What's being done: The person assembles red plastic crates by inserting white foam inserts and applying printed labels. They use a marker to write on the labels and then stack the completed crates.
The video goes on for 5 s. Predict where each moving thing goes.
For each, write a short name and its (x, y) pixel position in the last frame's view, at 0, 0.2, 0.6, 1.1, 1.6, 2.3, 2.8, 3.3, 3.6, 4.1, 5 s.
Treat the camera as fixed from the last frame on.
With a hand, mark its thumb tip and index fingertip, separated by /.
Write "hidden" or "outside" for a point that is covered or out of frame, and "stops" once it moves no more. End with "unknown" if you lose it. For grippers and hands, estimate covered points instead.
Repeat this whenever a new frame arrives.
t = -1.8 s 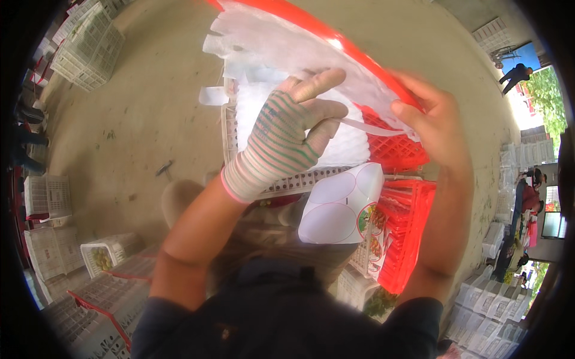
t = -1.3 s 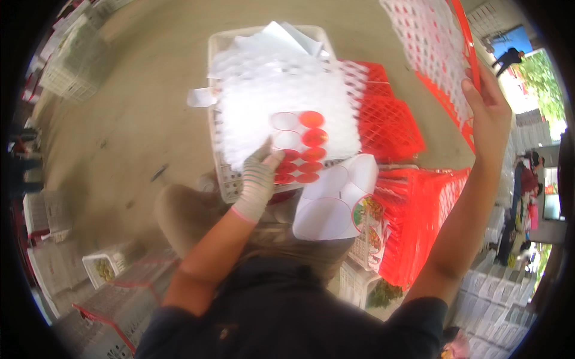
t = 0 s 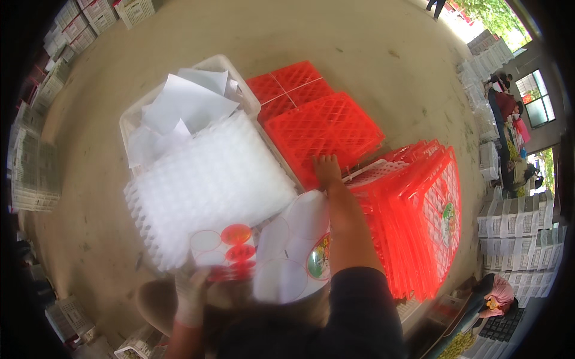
red lattice crate lid: (323, 135) (320, 139) (312, 71) (181, 195) (189, 189) stops
sheet of small red oval stickers: (225, 251) (223, 249) (226, 257) (233, 344) (198, 307) (185, 285) (188, 295) (193, 298) (194, 290) (181, 284) (168, 285)
small red oval sticker: hidden hidden hidden hidden hidden hidden hidden (201, 292) (239, 151) (231, 163) (233, 159)
left hand: (205, 270)/(209, 259) (206, 269)/(209, 257) (213, 278)/(209, 254) (222, 330)/(226, 326) (192, 310)/(202, 301) (201, 295)/(203, 281) (212, 301)/(209, 293) (216, 304)/(213, 293) (202, 302)/(205, 291) (172, 289)/(175, 277) (195, 298)/(196, 291)
right hand: (318, 168)/(315, 155) (326, 164)/(321, 150) (314, 125)/(310, 83) (187, 259)/(161, 235) (185, 260)/(171, 236) (202, 291)/(193, 285) (214, 290)/(209, 286) (215, 289)/(216, 284) (240, 146)/(240, 140) (235, 179)/(234, 160) (202, 294)/(191, 286)

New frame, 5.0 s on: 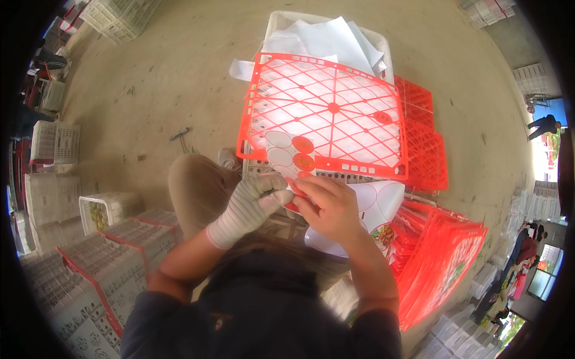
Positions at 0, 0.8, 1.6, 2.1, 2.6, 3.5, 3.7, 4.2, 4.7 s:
sheet of small red oval stickers: (290, 166) (253, 165) (208, 154) (205, 152) (255, 172) (274, 180) stops
white label backing sheet with oval outlines: (367, 211) (367, 211) (367, 211) (367, 211) (367, 211) (348, 219) (357, 222) (319, 136) (235, 146)
small red oval sticker: (295, 186) (295, 170) (251, 167) (282, 109) (287, 102) stops
large oval fruit label: (382, 237) hidden hidden hidden hidden (375, 240) (377, 241) (411, 214) (316, 164)
left hand: (288, 196)/(290, 191) (284, 192)/(288, 181) (247, 186)/(254, 176) (216, 181)/(222, 169) (259, 198)/(262, 198) (282, 213)/(280, 208) (318, 227)/(317, 224) (253, 206)/(245, 171) (266, 169)/(275, 150)
right hand: (299, 197)/(300, 184) (308, 174)/(303, 174) (263, 170)/(264, 168) (282, 118)/(287, 108) (335, 156)/(339, 145) (379, 232)/(367, 233) (386, 239)/(385, 234) (410, 234)/(413, 226) (328, 193)/(343, 175)

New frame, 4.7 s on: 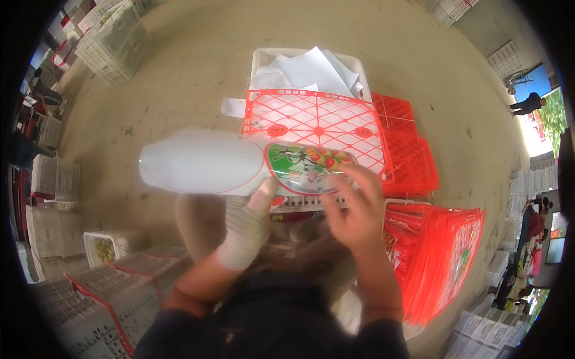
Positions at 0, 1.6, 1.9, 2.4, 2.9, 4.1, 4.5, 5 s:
red lattice crate lid: (319, 130) (319, 130) (319, 130) (319, 130) (319, 130) (321, 133) (319, 134) (359, 128)
white foam net insert: (314, 121) (314, 121) (314, 121) (314, 121) (314, 121) (326, 135) (320, 139) (358, 138)
white label backing sheet with oval outlines: (243, 164) (219, 187) (205, 161) (190, 134) (197, 124) (318, 71) stops
small red oval sticker: (363, 132) (363, 132) (363, 132) (363, 132) (363, 132) (361, 133) (360, 135) (402, 140)
small red oval sticker: (277, 130) (277, 130) (277, 130) (277, 130) (277, 130) (275, 131) (271, 129) (280, 111)
large oval fruit label: (310, 167) (290, 167) (303, 176) (400, 104) (322, 131) (324, 129) (323, 132) (363, 129)
left hand: (270, 180)/(275, 164) (286, 195)/(287, 184) (265, 192)/(269, 185) (171, 185)/(174, 182) (180, 178)/(176, 176) (260, 95)/(246, 85) (249, 132)/(242, 128) (244, 114)/(245, 104)
right hand: (324, 193)/(333, 175) (305, 190)/(306, 182) (321, 166)/(318, 167) (394, 106)/(394, 105) (305, 135)/(318, 122) (295, 131)/(315, 116) (368, 156)/(381, 160) (405, 181)/(408, 176)

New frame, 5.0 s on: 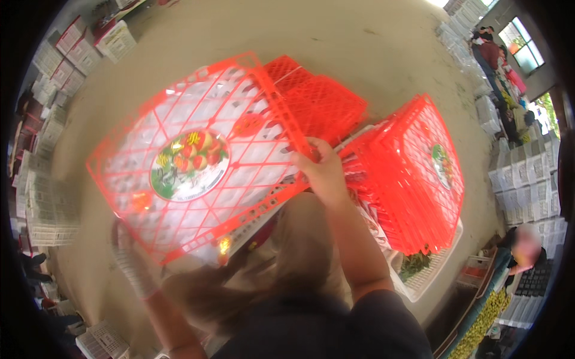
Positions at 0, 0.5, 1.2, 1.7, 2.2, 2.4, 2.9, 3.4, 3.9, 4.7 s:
red lattice crate lid: (193, 162) (219, 145) (425, 174) stops
white foam net insert: (199, 171) (224, 151) (420, 176) stops
small red oval sticker: (249, 125) (288, 111) (434, 142) stops
small red oval sticker: (140, 201) (151, 183) (454, 204) stops
large oval fruit label: (190, 164) (217, 147) (445, 171) stops
bunch of printed fruit label sheets: hidden hidden (378, 216) (378, 216) (368, 209) (367, 208) (430, 245) (304, 254) (313, 259) (301, 245)
left hand: (126, 223)/(125, 211) (121, 209)/(125, 191) (214, 193)/(213, 181) (255, 228)/(251, 216) (265, 250)/(265, 241) (269, 251)/(270, 243) (297, 246)/(301, 217) (252, 252)/(253, 239) (249, 260)/(249, 250) (254, 263)/(247, 254)
right hand: (292, 155)/(300, 142) (339, 147)/(343, 135) (461, 231)/(459, 233) (369, 259)/(376, 249) (362, 233)/(364, 227) (364, 235)/(363, 232) (467, 288)/(472, 268) (361, 240)/(356, 232) (347, 247)/(345, 249) (341, 259)/(344, 256)

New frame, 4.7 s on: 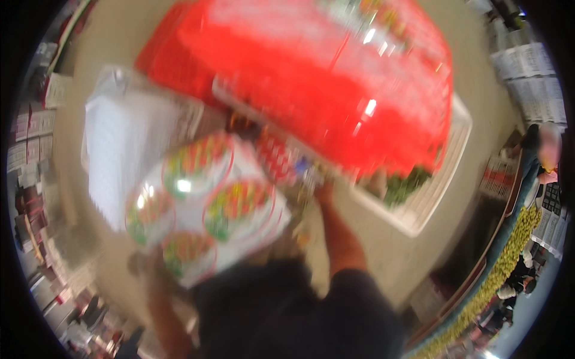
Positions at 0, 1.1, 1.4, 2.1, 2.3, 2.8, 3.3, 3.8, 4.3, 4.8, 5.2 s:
bunch of printed fruit label sheets: (205, 206) (198, 199) (199, 202) (200, 203) (202, 200) (205, 199) (208, 215) (208, 213) (210, 210) (213, 213) (215, 215)
left hand: (162, 246)/(158, 238) (165, 261)/(167, 258) (166, 263)/(167, 257) (166, 265)/(168, 259) (165, 262)/(168, 256) (167, 259)/(170, 254) (168, 257)/(168, 246) (168, 253)/(172, 243) (166, 251)/(172, 239) (167, 256)/(171, 244) (168, 255)/(171, 246)
right hand: (314, 186)/(318, 180) (302, 153)/(307, 149) (302, 153)/(307, 149) (301, 153)/(305, 150) (302, 153)/(306, 150) (303, 153)/(307, 151) (308, 174)/(311, 172) (313, 174)/(316, 171) (318, 176)/(322, 178) (320, 171)/(325, 172) (319, 167)/(323, 167)

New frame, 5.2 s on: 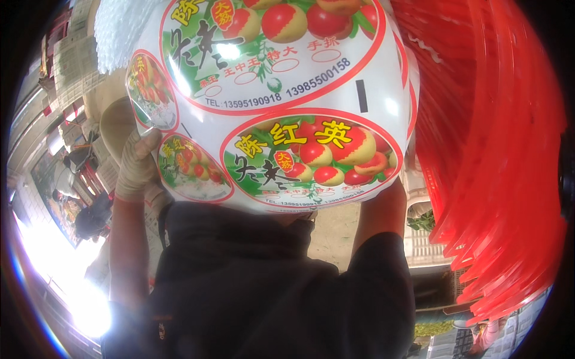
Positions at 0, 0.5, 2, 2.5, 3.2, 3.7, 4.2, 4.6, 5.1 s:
bunch of printed fruit label sheets: (270, 108) (282, 119) (282, 120) (265, 111) (247, 113) (248, 105) (243, 119) (229, 120) (122, 183)
black marker pen: hidden hidden hidden hidden (391, 246) (416, 222) (411, 217) (407, 295) (158, 247)
left hand: (156, 132)/(172, 108) (155, 142)/(167, 118) (160, 133)/(177, 108) (152, 134)/(174, 112) (158, 133)/(178, 106) (171, 124)/(176, 110) (169, 122)/(185, 97) (162, 115)/(170, 91) (171, 238)/(182, 213)
right hand: (397, 126)/(399, 130) (402, 127)/(403, 132) (409, 118)/(410, 124) (385, 157)/(380, 162) (402, 240)/(392, 236) (424, 209)/(414, 215) (425, 209)/(415, 206) (427, 284)/(383, 271) (136, 240)/(140, 208)

